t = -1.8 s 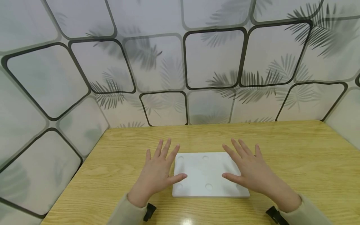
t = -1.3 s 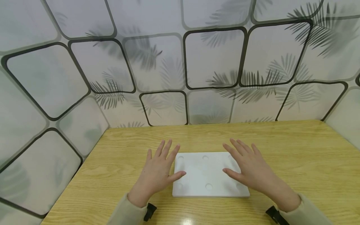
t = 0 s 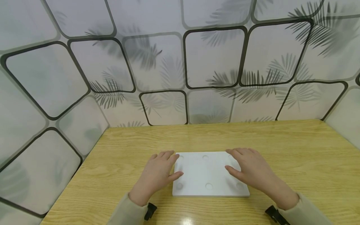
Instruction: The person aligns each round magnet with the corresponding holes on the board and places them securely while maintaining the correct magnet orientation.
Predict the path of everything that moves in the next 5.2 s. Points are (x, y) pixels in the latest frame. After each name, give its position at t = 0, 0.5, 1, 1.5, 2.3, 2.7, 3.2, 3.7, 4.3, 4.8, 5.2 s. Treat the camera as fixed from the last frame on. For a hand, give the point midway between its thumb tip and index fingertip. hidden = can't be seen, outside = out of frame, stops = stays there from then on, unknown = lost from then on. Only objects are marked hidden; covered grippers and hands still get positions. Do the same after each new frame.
left hand: (181, 164) (181, 168) (182, 172) (185, 179) (185, 183) stops
right hand: (226, 159) (226, 160) (226, 159) (226, 161) (226, 162) (226, 161) (228, 161) (240, 161) (249, 157) (252, 164) (254, 169)

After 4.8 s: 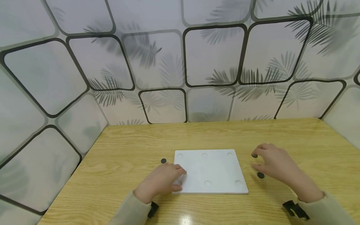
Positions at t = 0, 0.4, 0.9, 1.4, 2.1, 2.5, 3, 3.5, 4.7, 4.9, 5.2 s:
right hand: (251, 162) (253, 167) (254, 171) (256, 174) (257, 178) (259, 179) (264, 180) (264, 180) stops

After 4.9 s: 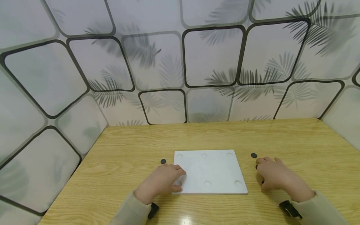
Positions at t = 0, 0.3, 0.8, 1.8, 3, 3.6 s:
round black magnet: (263, 182) (261, 180) (258, 178) (240, 169) (236, 174) (234, 177)
right hand: (264, 184) (264, 183) (260, 180) (242, 170) (238, 176) (238, 179)

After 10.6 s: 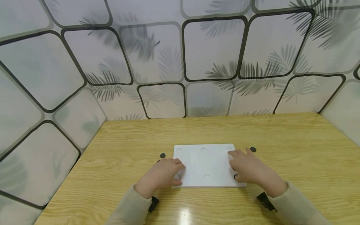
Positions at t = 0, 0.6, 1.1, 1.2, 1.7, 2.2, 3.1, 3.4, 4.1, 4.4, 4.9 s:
right hand: (238, 175) (235, 173) (236, 171) (237, 170) (240, 167) (245, 163) (250, 161) (251, 160) (253, 161) stops

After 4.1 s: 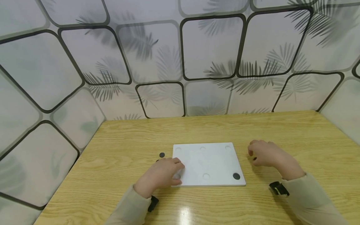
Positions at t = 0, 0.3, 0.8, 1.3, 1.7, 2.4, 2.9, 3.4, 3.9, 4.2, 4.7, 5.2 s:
right hand: (252, 160) (252, 160) (253, 160) (255, 160) (256, 160) (256, 161) (256, 162) (257, 164) (259, 164) stops

